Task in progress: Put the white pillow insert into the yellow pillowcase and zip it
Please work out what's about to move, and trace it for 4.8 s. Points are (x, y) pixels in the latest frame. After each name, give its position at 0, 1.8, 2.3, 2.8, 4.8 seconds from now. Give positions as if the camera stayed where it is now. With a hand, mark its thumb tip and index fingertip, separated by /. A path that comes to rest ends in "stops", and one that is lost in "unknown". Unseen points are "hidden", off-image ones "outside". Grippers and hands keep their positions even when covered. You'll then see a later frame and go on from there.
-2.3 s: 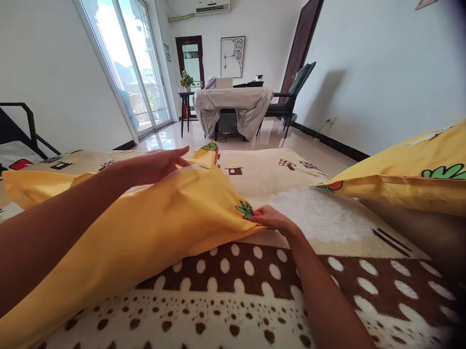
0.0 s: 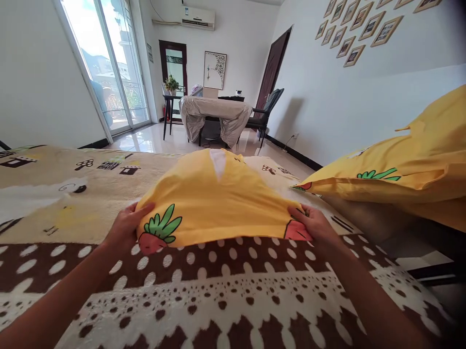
yellow pillowcase: (215, 199) (213, 209) (215, 216) (214, 215) (220, 220)
white pillow insert: (218, 163) (217, 171) (219, 178) (219, 176) (224, 179)
right hand: (279, 210)/(273, 207) (246, 203)/(242, 203) (246, 206)/(241, 207) (247, 205)/(241, 205) (264, 213)/(258, 216)

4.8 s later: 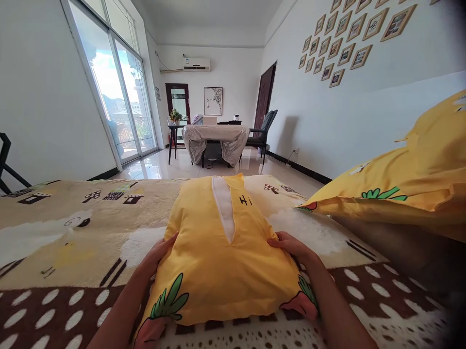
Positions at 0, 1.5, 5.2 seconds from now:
yellow pillowcase: (220, 252) (218, 250) (198, 261)
white pillow insert: (223, 206) (223, 205) (187, 206)
right hand: (267, 241)/(262, 244) (270, 243)/(265, 249) (214, 210)/(211, 207)

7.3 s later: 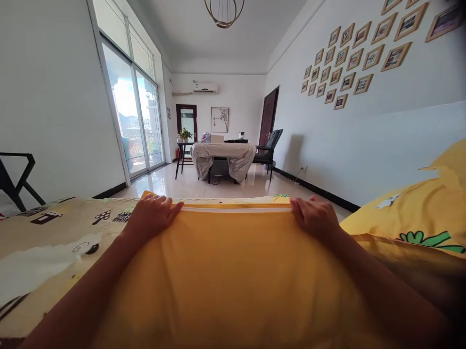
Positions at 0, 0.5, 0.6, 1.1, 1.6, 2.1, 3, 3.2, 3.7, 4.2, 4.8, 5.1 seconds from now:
yellow pillowcase: (229, 267) (229, 272) (229, 272) (241, 282) (246, 276) (245, 275) (239, 275) stops
white pillow insert: (229, 208) (232, 247) (232, 248) (266, 262) (263, 256) (260, 258) (242, 243) stops
left hand: (180, 205)/(167, 217) (179, 242)/(172, 259) (178, 245)/(171, 264) (180, 288)/(175, 305) (173, 280)/(183, 268) (175, 283)/(183, 273) (175, 264)/(172, 272) (180, 275)/(176, 285) (184, 281)/(185, 290) (180, 289)/(186, 277) (182, 269)/(177, 283) (184, 272)/(182, 285)
right hand: (293, 203)/(293, 207) (281, 235)/(284, 244) (279, 234)/(282, 244) (205, 267)/(193, 261) (213, 267)/(208, 272) (208, 262)/(221, 279) (195, 276)/(184, 274) (191, 282)/(182, 278) (192, 281)/(191, 288) (196, 280)/(189, 291) (193, 271)/(189, 278) (194, 269)/(192, 279)

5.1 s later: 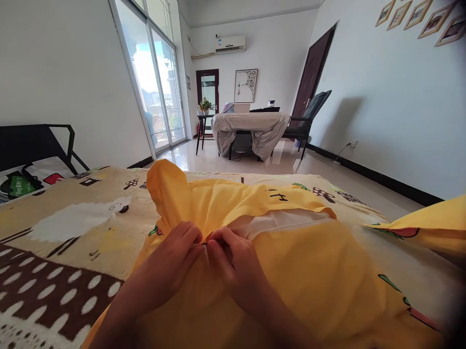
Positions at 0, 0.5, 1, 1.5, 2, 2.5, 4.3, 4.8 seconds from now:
yellow pillowcase: (266, 257) (268, 258) (267, 257) (286, 259) (276, 257) (265, 260) (254, 254) (252, 254)
white pillow insert: (277, 222) (279, 221) (281, 220) (296, 222) (292, 224) (284, 227) (371, 257) (362, 252)
left hand: (199, 243)/(196, 255) (201, 244)/(201, 252) (201, 245)/(196, 257) (179, 230)/(170, 244) (192, 229)/(193, 238) (201, 224)/(196, 242) unknown
right hand: (211, 241)/(208, 252) (212, 244)/(211, 255) (214, 247)/(207, 256) (233, 233)/(230, 245) (228, 241)/(220, 253) (217, 248)/(206, 257) (319, 272)/(307, 277) (307, 265)/(299, 273)

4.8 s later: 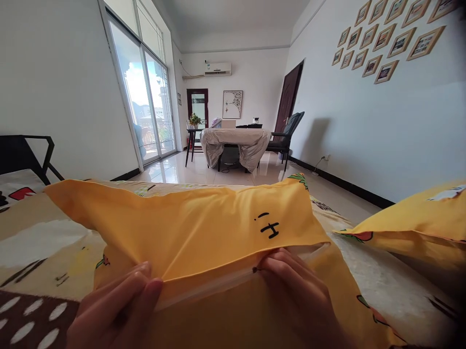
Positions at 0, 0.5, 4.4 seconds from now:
yellow pillowcase: (222, 262) (221, 262) (196, 258)
right hand: (268, 269)/(260, 277) (271, 260)/(271, 269) unknown

